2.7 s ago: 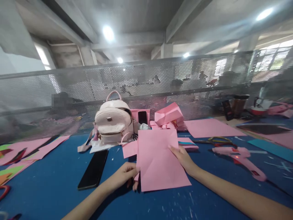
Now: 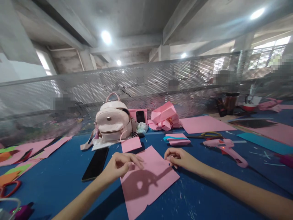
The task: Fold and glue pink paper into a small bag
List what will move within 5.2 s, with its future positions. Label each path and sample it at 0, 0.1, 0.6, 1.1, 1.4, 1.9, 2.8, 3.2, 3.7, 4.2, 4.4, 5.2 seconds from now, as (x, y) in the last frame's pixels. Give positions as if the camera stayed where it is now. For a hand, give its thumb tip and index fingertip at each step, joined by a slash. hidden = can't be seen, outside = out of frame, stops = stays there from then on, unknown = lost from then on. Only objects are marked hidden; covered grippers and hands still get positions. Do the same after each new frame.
narrow pink paper strip: (152, 163) (152, 166) (154, 169) (150, 164) (150, 165) (151, 170) (150, 168) stops
left hand: (136, 161)/(124, 179) (140, 162)/(130, 180) (149, 171)/(152, 170) (146, 165)/(149, 164) (149, 167)/(152, 165) (148, 175)/(153, 167) (150, 168)/(150, 169) (149, 165)/(148, 165) (149, 162)/(146, 164) (147, 162)/(146, 158) (149, 163)/(148, 159) (152, 166)/(148, 167)
right hand: (165, 159)/(166, 160) (164, 160)/(165, 161) (160, 165)/(161, 168) (151, 169)/(149, 164) (152, 172)/(151, 168) (153, 179)/(153, 172) (150, 170)/(155, 171) (153, 173)/(154, 174) (154, 172)/(155, 172) (156, 170)/(156, 170) (155, 170)/(156, 170) (153, 171)/(151, 165)

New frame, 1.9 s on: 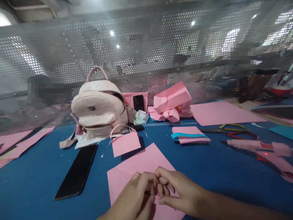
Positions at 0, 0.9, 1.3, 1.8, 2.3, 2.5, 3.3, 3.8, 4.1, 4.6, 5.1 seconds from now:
narrow pink paper strip: (156, 189) (155, 187) (154, 187) (153, 186) (154, 184) (154, 184) (155, 187) (150, 183) (151, 183) (151, 184) (159, 201)
left hand: (150, 197)/(159, 189) (155, 186)/(154, 190) (154, 183)/(151, 183) (154, 181)/(148, 182) (151, 180)/(147, 168) (152, 183)/(150, 171) (157, 187)/(152, 188) (154, 181)/(147, 185) (153, 181)/(146, 184) (154, 182)/(148, 179) (151, 196)/(156, 196)
right hand: (159, 204)/(159, 192) (155, 193)/(162, 194) (159, 193)/(161, 194) (159, 189)/(160, 191) (162, 186)/(163, 188) (161, 186)/(162, 188) (159, 192)/(156, 182) (159, 179)/(160, 181) (160, 177)/(162, 180) (161, 182)/(158, 184) (168, 185)/(158, 190)

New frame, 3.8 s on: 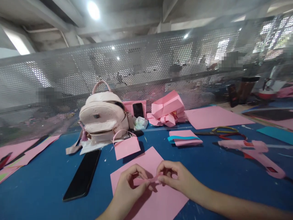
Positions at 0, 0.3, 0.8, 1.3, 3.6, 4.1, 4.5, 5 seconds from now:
narrow pink paper strip: (148, 181) (150, 180) (149, 181) (157, 197) stops
left hand: (152, 178)/(146, 182) (151, 179)/(145, 182) (152, 180)/(147, 177) (150, 193)/(154, 192) unknown
right hand: (157, 177)/(158, 179) (156, 174)/(159, 177) (158, 180)/(156, 182) (165, 183)/(156, 187) (161, 187)/(160, 193) (162, 188)/(161, 193) (161, 191)/(159, 192) (160, 197)/(159, 193)

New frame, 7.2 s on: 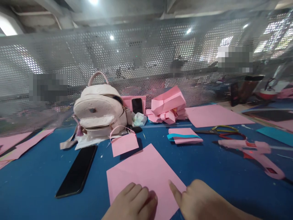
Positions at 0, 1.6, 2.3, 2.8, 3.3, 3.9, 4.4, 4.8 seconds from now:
narrow pink paper strip: (164, 197) (156, 197) (158, 194) stops
left hand: (151, 200)/(155, 195) (137, 204)/(143, 191) (149, 202)/(155, 198) (149, 200)/(155, 198) (149, 202)/(156, 198) stops
right hand: (168, 216)/(171, 188) (164, 214)/(155, 191) (161, 202)/(155, 192) (162, 199)/(158, 193) (164, 190)/(159, 189) (164, 197)/(159, 195) stops

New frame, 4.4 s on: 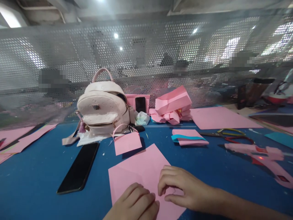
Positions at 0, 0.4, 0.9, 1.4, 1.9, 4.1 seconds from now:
pink hot glue gun: (263, 155) (263, 155) (263, 155) (263, 155) (263, 155) (251, 157)
left hand: (155, 206)/(159, 202) (155, 206)/(159, 202) (156, 207)/(160, 202) (156, 211)/(160, 203) (153, 208)/(156, 205) outside/(162, 212)
right hand: (166, 199)/(161, 197) (165, 200)/(162, 198) (167, 210)/(161, 199) (164, 203)/(159, 198) (165, 204)/(160, 200) (238, 165)/(236, 167)

